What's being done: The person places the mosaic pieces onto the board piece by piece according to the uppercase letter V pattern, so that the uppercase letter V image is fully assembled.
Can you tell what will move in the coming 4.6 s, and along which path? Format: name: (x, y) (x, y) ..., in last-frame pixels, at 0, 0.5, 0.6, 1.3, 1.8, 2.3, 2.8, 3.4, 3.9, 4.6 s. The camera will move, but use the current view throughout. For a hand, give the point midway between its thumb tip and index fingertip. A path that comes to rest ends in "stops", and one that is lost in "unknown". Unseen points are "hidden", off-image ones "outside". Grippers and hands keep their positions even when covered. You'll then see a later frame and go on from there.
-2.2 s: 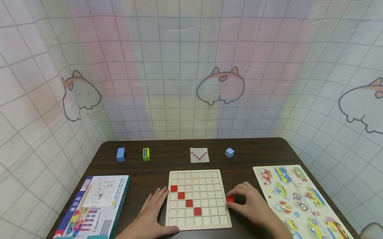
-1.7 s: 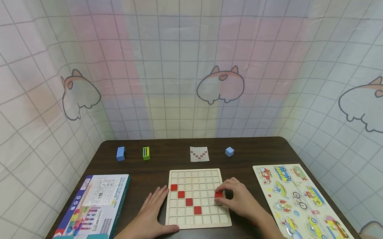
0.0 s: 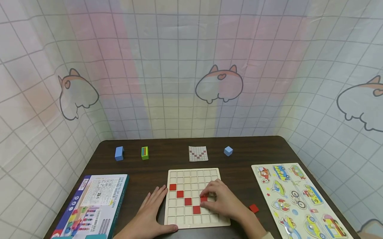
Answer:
red square mosaic tile: (254, 208) (254, 208) (254, 208) (254, 208) (254, 208) (254, 208) (254, 208) (253, 208) (249, 207) (239, 200)
right hand: (199, 198) (200, 199) (202, 198) (215, 197) (224, 199) (233, 203) (240, 205) (245, 205) (242, 203) (233, 196)

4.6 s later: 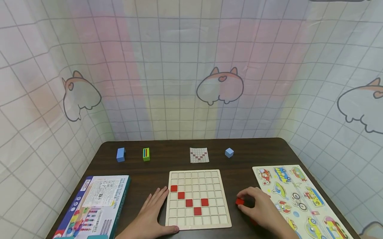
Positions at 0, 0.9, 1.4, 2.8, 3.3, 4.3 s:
red square mosaic tile: (240, 202) (221, 193) (212, 194) stops
right hand: (234, 197) (218, 190) (210, 192) (215, 193) (223, 198) (236, 208)

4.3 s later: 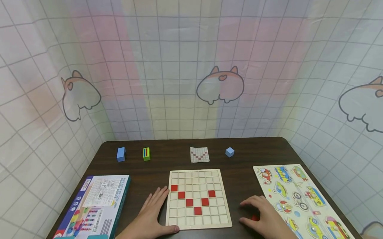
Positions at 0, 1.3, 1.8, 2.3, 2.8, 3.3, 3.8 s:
red square mosaic tile: (255, 218) (256, 220) (249, 208) (242, 201) (234, 195) (225, 189) (218, 185)
right hand: (236, 208) (249, 217) (242, 205) (236, 198) (229, 192) (220, 187) (214, 183)

